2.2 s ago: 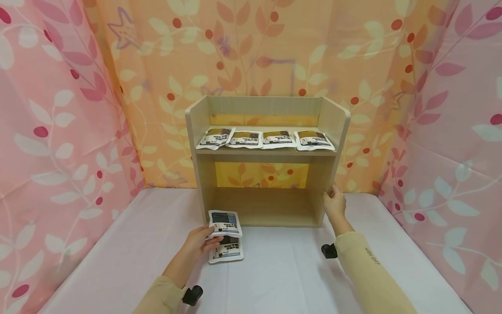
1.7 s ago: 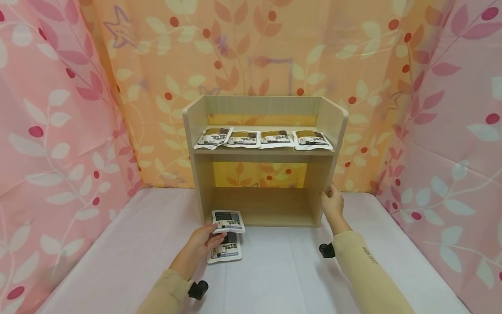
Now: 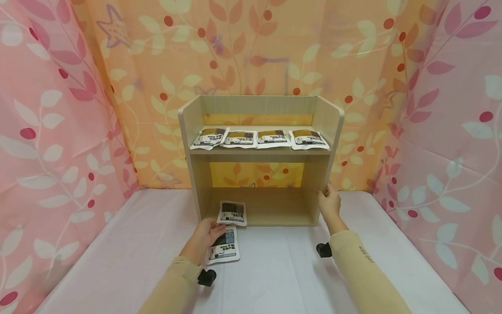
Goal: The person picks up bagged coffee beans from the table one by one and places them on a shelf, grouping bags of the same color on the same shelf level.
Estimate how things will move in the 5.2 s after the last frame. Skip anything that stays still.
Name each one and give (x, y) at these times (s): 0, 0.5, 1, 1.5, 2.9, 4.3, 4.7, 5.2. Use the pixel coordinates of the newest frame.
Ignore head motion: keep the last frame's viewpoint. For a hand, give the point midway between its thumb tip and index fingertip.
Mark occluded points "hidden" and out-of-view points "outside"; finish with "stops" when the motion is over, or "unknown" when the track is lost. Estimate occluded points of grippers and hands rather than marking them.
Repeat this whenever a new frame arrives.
white coffee bag with dark blue label: (224, 244) (224, 244) (224, 244) (224, 244) (223, 245) (220, 243) (224, 240) (233, 237)
left hand: (212, 221) (215, 216) (216, 216) (206, 225) (203, 252) (209, 253) (212, 245) (221, 240)

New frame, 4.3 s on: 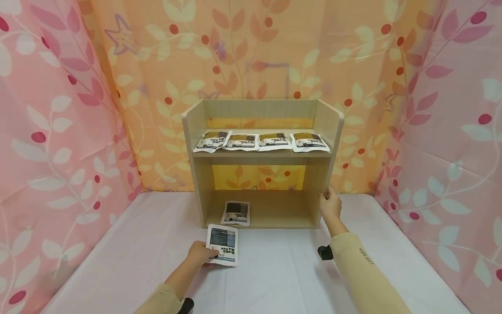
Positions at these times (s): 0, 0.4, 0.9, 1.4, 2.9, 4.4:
white coffee bag with dark blue label: (222, 244) (226, 241) (236, 238) (243, 234) (258, 224) (265, 216)
left hand: (212, 254) (214, 246) (223, 241) (232, 237) (248, 228) (255, 219)

